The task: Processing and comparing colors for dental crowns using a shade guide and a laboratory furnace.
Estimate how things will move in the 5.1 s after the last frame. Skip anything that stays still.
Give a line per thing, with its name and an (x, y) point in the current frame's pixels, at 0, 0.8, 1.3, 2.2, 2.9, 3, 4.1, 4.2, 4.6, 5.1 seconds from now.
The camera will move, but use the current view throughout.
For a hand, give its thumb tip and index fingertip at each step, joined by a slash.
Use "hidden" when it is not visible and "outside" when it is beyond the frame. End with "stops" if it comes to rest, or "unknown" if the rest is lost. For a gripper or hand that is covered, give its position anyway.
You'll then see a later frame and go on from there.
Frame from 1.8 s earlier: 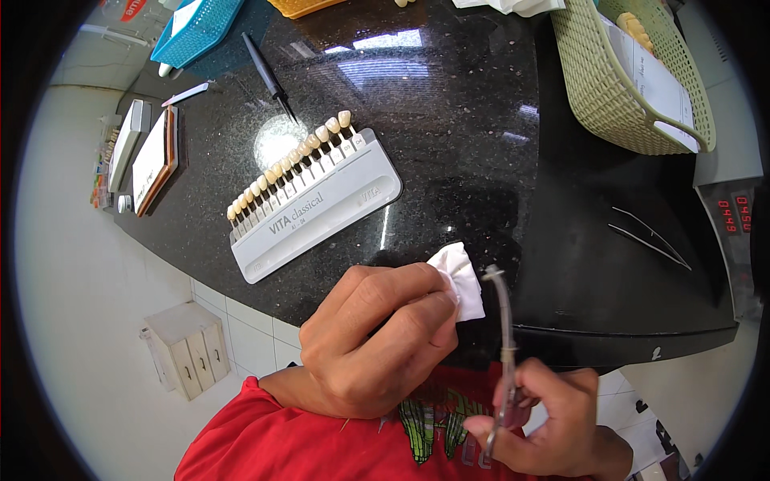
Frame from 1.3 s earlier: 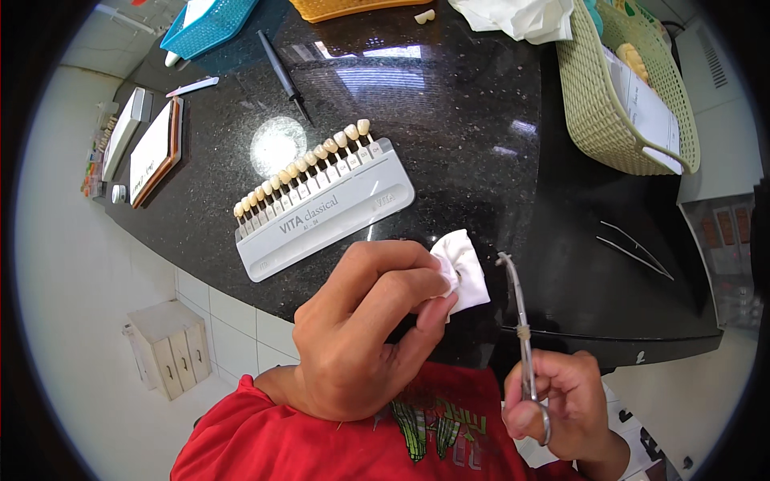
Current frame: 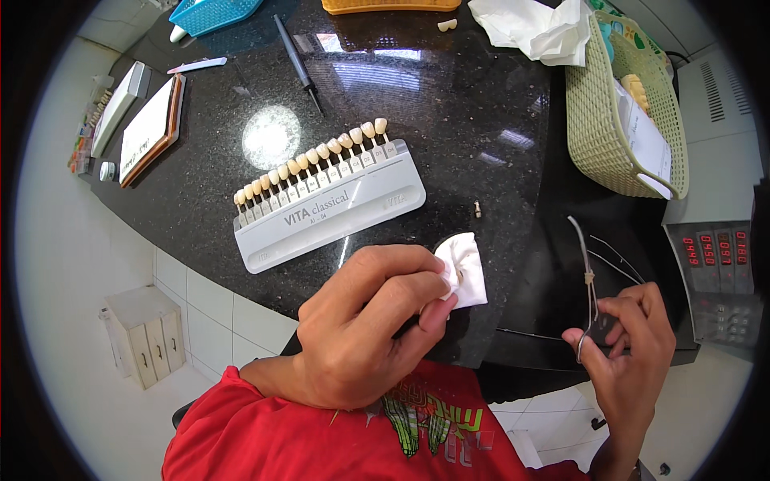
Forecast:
steel locking forceps: (591, 285) (567, 258) stops
curved metal tweezers: (617, 261) (617, 261) (617, 261) (528, 315) (531, 305) (543, 300) hidden hidden hidden hidden
folded white tissue: (463, 269) (462, 268) (461, 271) (466, 275) (468, 277) (468, 276) (440, 266) stops
ivory dental crown: hidden hidden (453, 272) (457, 282) (464, 282) (489, 276) hidden hidden hidden hidden
left hand: (441, 293)/(438, 282) (456, 319)/(455, 276) (461, 319)/(442, 271) (465, 334)/(443, 281) (466, 332)/(444, 284) (464, 330)/(442, 283) (427, 302)/(414, 275) (426, 302)/(415, 275) (424, 296)/(411, 270) unknown
right hand: (572, 336)/(606, 309) (642, 275)/(644, 263) (642, 285)/(642, 270) (577, 341)/(572, 315) (566, 326)/(562, 306) (563, 320)/(564, 297) unknown

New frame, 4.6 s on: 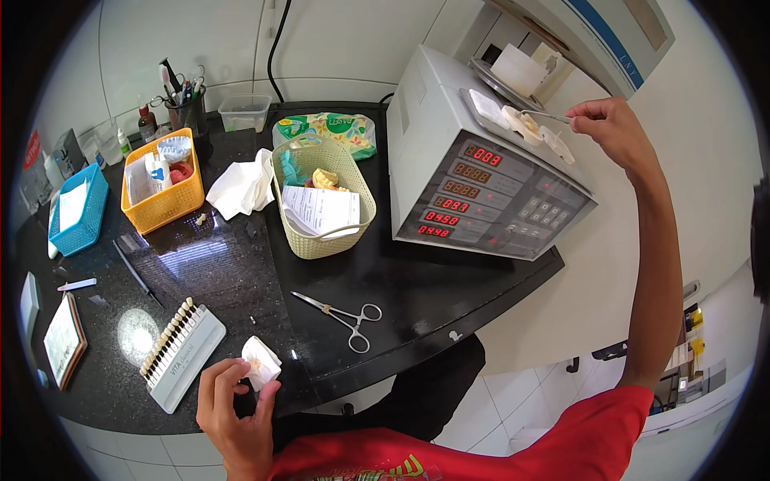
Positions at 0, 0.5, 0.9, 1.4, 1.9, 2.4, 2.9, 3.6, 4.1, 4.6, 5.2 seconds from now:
curved metal tweezers: (553, 117) (558, 113) (564, 97) (377, 292) (330, 311) (331, 310) (348, 292) (406, 238) (575, 130) (557, 130) (552, 125)
folded white tissue: (261, 362) (261, 362) (260, 362) (265, 360) (258, 346) (257, 346) (257, 348) (245, 355) stops
small crown with metal base: (254, 319) (254, 319) (254, 319) (254, 319) (254, 319) (256, 319) (267, 308) (307, 244) (532, 112) (527, 116) (524, 113)
right hand: (578, 124)/(574, 122) (579, 120)/(579, 119) (588, 106)/(584, 100) (407, 311)/(394, 291) (343, 326)/(330, 309) (343, 323)/(329, 308) (356, 305)/(344, 292) (431, 247)/(426, 236) (595, 143)/(591, 139) (576, 142)/(573, 138) (573, 140)/(573, 136)

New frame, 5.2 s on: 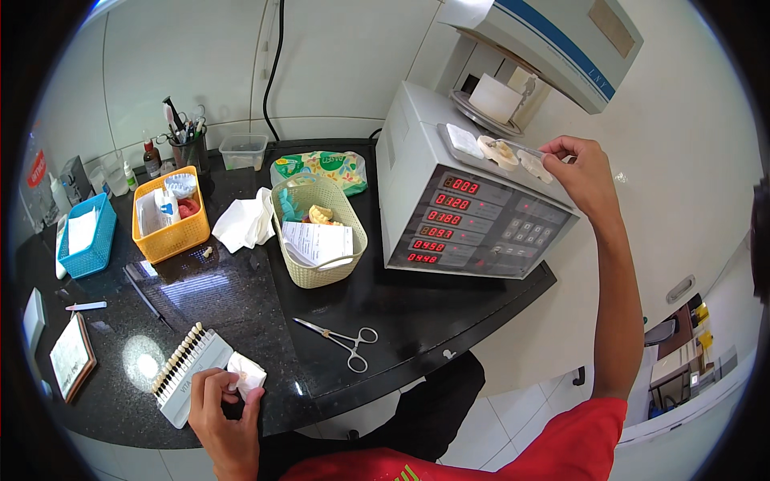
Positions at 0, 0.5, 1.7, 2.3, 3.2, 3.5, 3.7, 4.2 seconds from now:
curved metal tweezers: (529, 148) (620, 214) (433, 294) (402, 318) (412, 318) stops
left hand: (257, 397)/(233, 387) (251, 395)/(229, 384) (265, 387)/(240, 375) (275, 392)/(249, 374) (288, 448)/(275, 432) (246, 431)/(234, 417) (229, 412)/(216, 397) (235, 400)/(222, 388)
right hand: (547, 161)/(548, 156) (603, 232)/(605, 224) (457, 301)/(455, 294) (433, 317)/(424, 303) (450, 377)/(457, 366) (462, 363)/(472, 353) (473, 351)/(467, 349) (466, 375)/(457, 367)

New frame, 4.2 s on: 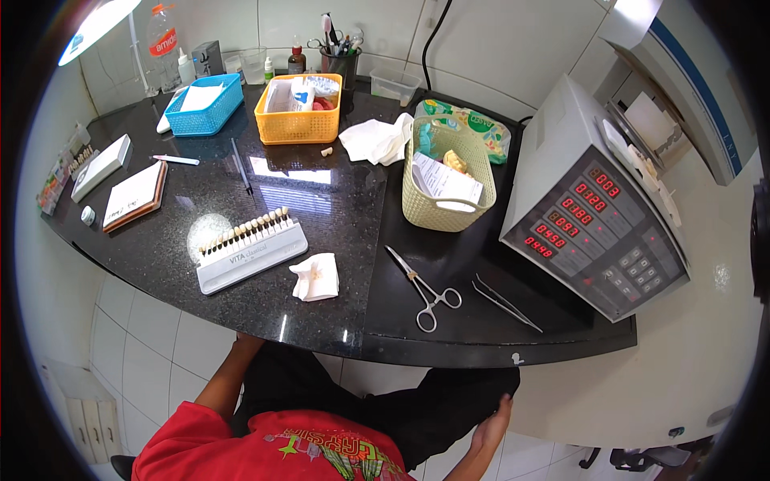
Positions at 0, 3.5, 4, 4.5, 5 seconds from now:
curved metal tweezers: (505, 303) (505, 303) (509, 295) (529, 287) (523, 281)
right hand: (512, 397)/(508, 386) (512, 311)/(522, 292) (518, 310)/(521, 304) (533, 305)/(540, 294) (527, 305)/(535, 287)

